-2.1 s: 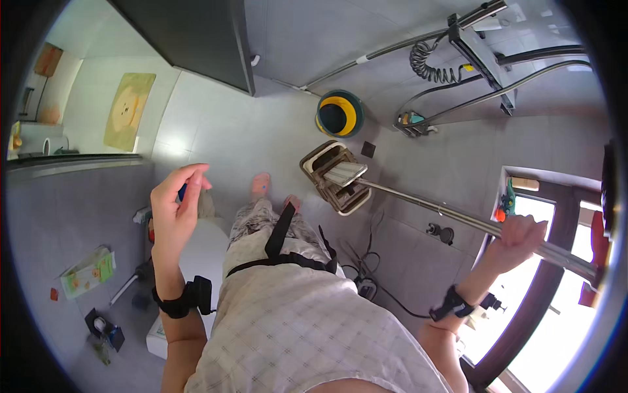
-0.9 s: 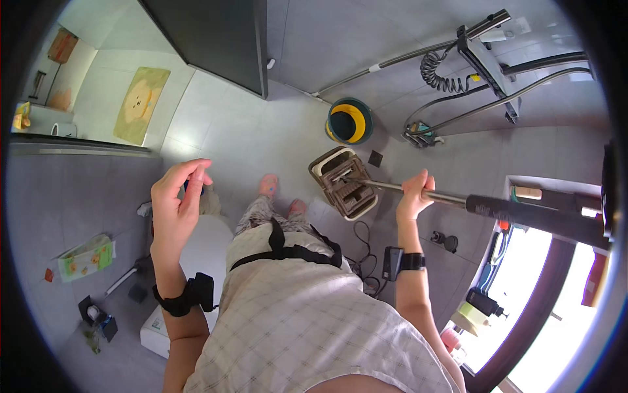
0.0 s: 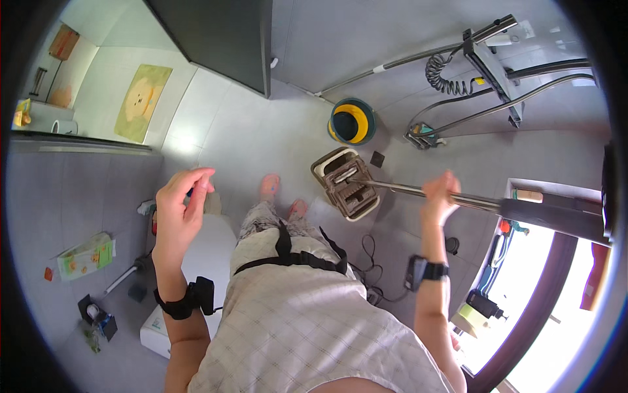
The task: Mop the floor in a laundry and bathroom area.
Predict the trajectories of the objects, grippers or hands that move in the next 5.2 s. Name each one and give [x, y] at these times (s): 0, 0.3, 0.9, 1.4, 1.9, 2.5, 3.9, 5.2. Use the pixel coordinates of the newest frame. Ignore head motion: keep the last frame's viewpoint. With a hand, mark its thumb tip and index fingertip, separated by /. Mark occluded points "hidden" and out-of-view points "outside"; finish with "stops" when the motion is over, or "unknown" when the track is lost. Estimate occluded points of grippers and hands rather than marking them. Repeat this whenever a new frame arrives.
flat mop with metal pole and brown grip: [451, 198] [456, 206] [452, 200] [449, 192] [468, 216] [450, 200] [445, 196] [459, 204]
left hand: [202, 177]/[208, 169] [218, 166]/[222, 158] [208, 176]/[212, 168] [211, 175]/[215, 165] [207, 165]/[211, 157] [217, 171]/[224, 163] [215, 175]/[221, 166] [217, 171]/[222, 161]
right hand: [449, 174]/[443, 187] [552, 210]/[536, 231] [500, 189]/[486, 207] [452, 172]/[443, 182] [576, 226]/[563, 242] [468, 178]/[461, 191] [445, 174]/[436, 186] [563, 209]/[551, 218]

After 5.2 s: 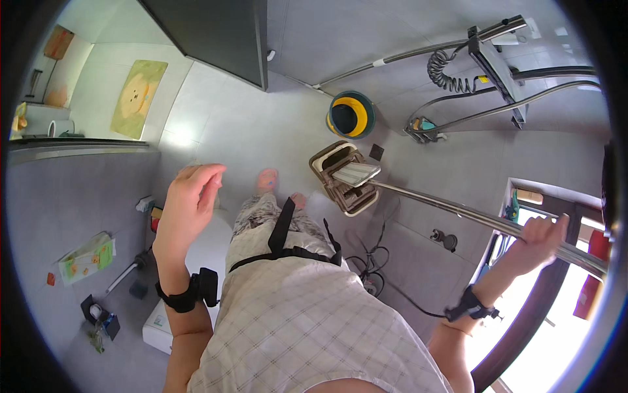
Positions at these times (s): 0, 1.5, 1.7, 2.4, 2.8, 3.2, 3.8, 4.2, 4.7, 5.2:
flat mop with metal pole and brown grip: [459, 210] [464, 214] [455, 197] [463, 200] [446, 185] [468, 240] [460, 243] [465, 247] [467, 223] [435, 220]
left hand: [214, 178]/[220, 167] [208, 183]/[212, 174] [214, 186]/[219, 176] [214, 180]/[219, 167] [202, 190]/[206, 178] [219, 179]/[223, 170] [236, 169]/[239, 160] [259, 158]/[265, 149] [280, 173]/[282, 167] [258, 212]/[261, 206]
right hand: [563, 222]/[550, 231] [555, 221]/[542, 226] [516, 194]/[505, 195] [553, 197]/[538, 211] [437, 163]/[432, 177] [583, 286]/[584, 278] [578, 303]/[567, 315] [570, 292]/[557, 308] [548, 248]/[535, 259] [481, 235]/[468, 243]

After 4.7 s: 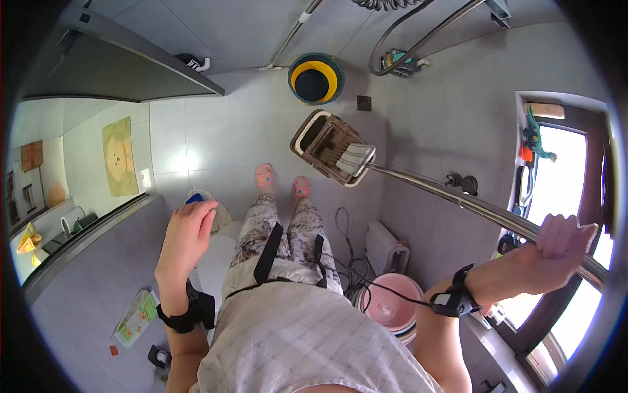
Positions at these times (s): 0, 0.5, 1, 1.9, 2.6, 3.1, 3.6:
flat mop with metal pole and brown grip: [463, 200] [428, 188] [457, 250] [453, 212] [462, 216] [446, 198] [460, 227]
left hand: [210, 215]/[212, 205] [223, 246]/[225, 239] [332, 255]/[337, 247] [431, 190]/[413, 194] [500, 237]/[500, 233] [426, 179]/[413, 183] [507, 262]/[515, 249]
right hand: [586, 232]/[567, 255] [494, 198]/[478, 213] [553, 285]/[530, 300] [528, 238]/[512, 247] unknown

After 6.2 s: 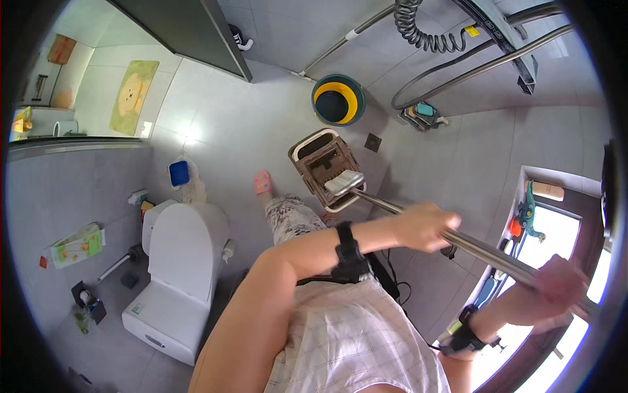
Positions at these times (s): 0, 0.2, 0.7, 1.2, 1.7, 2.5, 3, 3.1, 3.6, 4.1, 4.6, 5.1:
flat mop with metal pole and brown grip: [456, 238] [428, 227] [438, 241] [416, 266] [371, 290] [88, 239] [42, 159] [35, 141] [38, 92] [37, 98] [43, 108] [35, 122]
left hand: [452, 240]/[447, 229] [404, 208]/[391, 205] [281, 172]/[281, 167] [208, 173]/[207, 169] [179, 212]/[179, 204] unknown
right hand: [570, 297]/[555, 287] [486, 230]/[475, 239] [419, 208]/[412, 227] unknown

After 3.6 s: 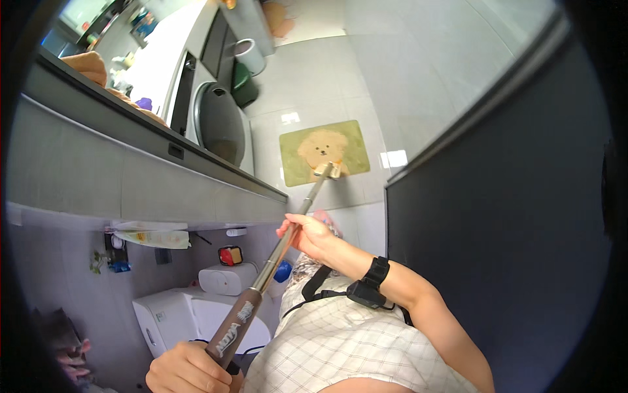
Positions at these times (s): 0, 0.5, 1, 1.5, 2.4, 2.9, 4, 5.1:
flat mop with metal pole and brown grip: [277, 255] [258, 139] [251, 104] [225, 110] [260, 80] [237, 80] [239, 46] [211, 37]
left hand: outside [131, 296]/[129, 284] [193, 34]/[191, 52] outside [189, 64]/[192, 67] [188, 23]/[201, 28] outside/[198, 6] [161, 10]/[158, 17]
right hand: [290, 213]/[288, 222] [280, 139]/[280, 140] [271, 136]/[270, 137] [247, 164]/[248, 164] [287, 96]/[287, 96] [253, 113]/[253, 112] [256, 76]/[257, 74] [241, 61]/[242, 60]

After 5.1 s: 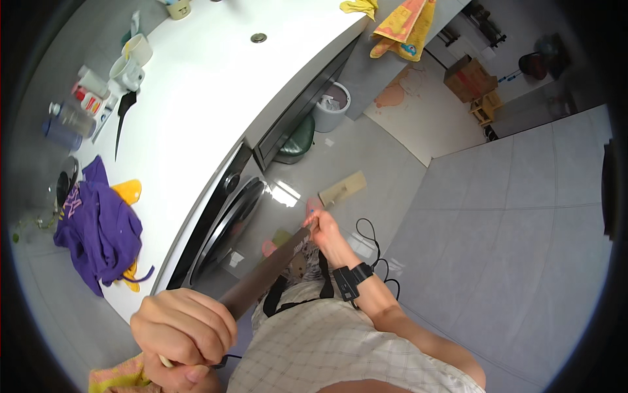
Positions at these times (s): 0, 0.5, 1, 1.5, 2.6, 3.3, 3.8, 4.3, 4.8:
flat mop with metal pole and brown grip: [297, 241] [348, 132] [357, 169] [327, 142] [375, 158] [366, 127] [360, 165] [374, 136] [404, 144]
left hand: [202, 363]/[190, 357] [351, 77]/[331, 107] [298, 54]/[298, 76] [437, 67]/[378, 142] [371, 51]/[359, 64] [431, 21]/[414, 34] [320, 57]/[312, 83] [409, 19]/[383, 28] [453, 91]/[437, 86]
right hand: [312, 215]/[315, 215] [326, 141]/[326, 143] [340, 187]/[338, 189] [295, 159]/[295, 164] [352, 182]/[352, 184] [331, 145]/[329, 149] [334, 180]/[339, 184] [342, 153]/[342, 158] [375, 159]/[377, 164]

